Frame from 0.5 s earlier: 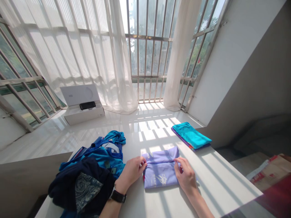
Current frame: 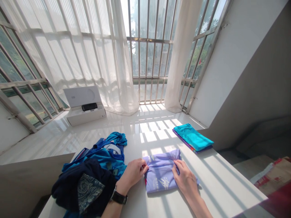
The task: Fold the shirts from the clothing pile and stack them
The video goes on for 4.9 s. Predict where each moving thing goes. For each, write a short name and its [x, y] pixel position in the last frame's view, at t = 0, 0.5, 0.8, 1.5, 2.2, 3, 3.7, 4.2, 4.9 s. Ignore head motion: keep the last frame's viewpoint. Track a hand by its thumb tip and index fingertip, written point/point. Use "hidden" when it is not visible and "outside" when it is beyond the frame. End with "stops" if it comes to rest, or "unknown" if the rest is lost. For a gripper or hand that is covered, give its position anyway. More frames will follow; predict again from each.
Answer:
lavender printed shirt: [162, 171] [162, 172] [162, 173] [161, 167] [165, 176] [166, 177] [164, 175] [165, 176] [164, 178]
left hand: [147, 166]/[145, 170] [152, 166]/[154, 168] [149, 170]/[147, 170] [150, 166]/[146, 166] [152, 170]/[151, 173] [148, 166]/[146, 167] [150, 168]/[148, 161] [150, 164]/[153, 160] [148, 164]/[151, 161]
right hand: [175, 165]/[173, 162] [163, 159]/[161, 151] [171, 160]/[169, 154] [169, 172]/[170, 162] [173, 179]/[171, 180] [182, 181]/[181, 180] [175, 180]/[172, 177] [169, 179]/[167, 169] [176, 171]/[176, 163]

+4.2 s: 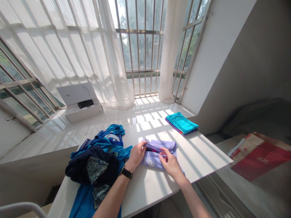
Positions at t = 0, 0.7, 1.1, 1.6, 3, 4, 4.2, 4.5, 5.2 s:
left hand: [145, 146]/[148, 144] [143, 147]/[146, 145] [145, 147]/[147, 148] [144, 150]/[143, 149] [147, 155]/[143, 155] [152, 157]/[150, 146] [151, 155]/[149, 145] [156, 158]/[155, 147] [153, 157]/[151, 146]
right hand: [161, 156]/[159, 149] [166, 149]/[167, 144] [166, 149]/[166, 150] [168, 152]/[169, 151] [167, 156]/[165, 157] [160, 154]/[167, 145] [159, 153]/[167, 145] [160, 153]/[167, 145] [159, 151]/[163, 142]

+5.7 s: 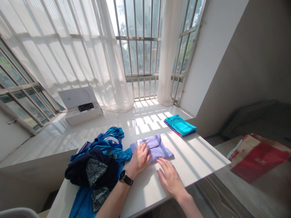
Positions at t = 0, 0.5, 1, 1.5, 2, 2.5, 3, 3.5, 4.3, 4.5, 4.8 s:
lavender printed shirt: [152, 150] [153, 151] [156, 155] [154, 155] stops
left hand: [151, 155]/[150, 146] [156, 165]/[155, 152] [155, 165]/[155, 157] [154, 166]/[155, 155] [148, 155]/[146, 156] [145, 153]/[141, 157] [140, 156]/[137, 158] [139, 156]/[135, 158] [137, 157]/[136, 156] [137, 156]/[135, 155] [136, 151]/[135, 154]
right hand: [158, 170]/[156, 161] [167, 166]/[165, 161] [172, 164]/[171, 157] [165, 158]/[164, 156] [167, 155]/[166, 154] [165, 153]/[166, 156] [164, 155]/[164, 158] [163, 156]/[166, 159] [163, 155]/[166, 159] [163, 155]/[166, 158] [165, 156]/[164, 157]

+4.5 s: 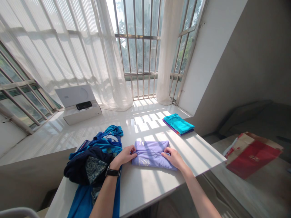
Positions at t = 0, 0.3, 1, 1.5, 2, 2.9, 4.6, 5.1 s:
lavender printed shirt: [151, 154] [152, 154] [153, 152] [154, 154] [159, 159] [153, 144] [163, 131] [176, 114]
left hand: [137, 154]/[135, 154] [136, 150]/[135, 152] [148, 151]/[148, 153] [147, 150]/[148, 153] [156, 161]/[158, 156] [143, 141]/[150, 145] [148, 147]/[157, 145] [149, 148]/[160, 149]
right hand: [162, 153]/[165, 156] [164, 153]/[163, 155] [158, 152]/[156, 147] [149, 161]/[152, 148] [158, 172]/[157, 156] [160, 160]/[164, 149] [169, 125]/[170, 122] [183, 116]/[184, 116]

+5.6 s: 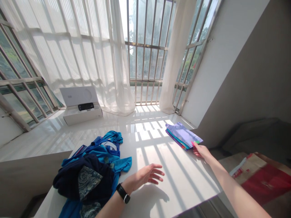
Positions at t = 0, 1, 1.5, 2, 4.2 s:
navy shirt with patterned shoulders: [84, 179] [84, 179] [85, 184] [82, 193] [162, 205]
left hand: [153, 164]/[163, 168] [157, 178]/[158, 174] [96, 213]/[94, 199] outside outside/[90, 215]
right hand: [192, 141]/[195, 144] [199, 193]/[195, 188] unknown

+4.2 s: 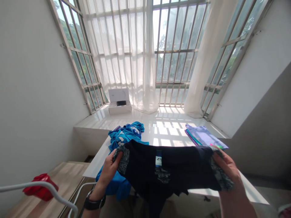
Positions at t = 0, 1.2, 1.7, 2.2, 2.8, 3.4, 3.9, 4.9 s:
navy shirt with patterned shoulders: [166, 171] [165, 168] [166, 161] [169, 164] [166, 166] [165, 161] [166, 161] [166, 167]
left hand: [123, 153]/[124, 154] [161, 151]/[156, 142] [160, 143]/[156, 136] [160, 143]/[158, 145] [153, 193]/[158, 177] [159, 169]/[157, 155] [153, 198]/[159, 178] [129, 191]/[133, 187]

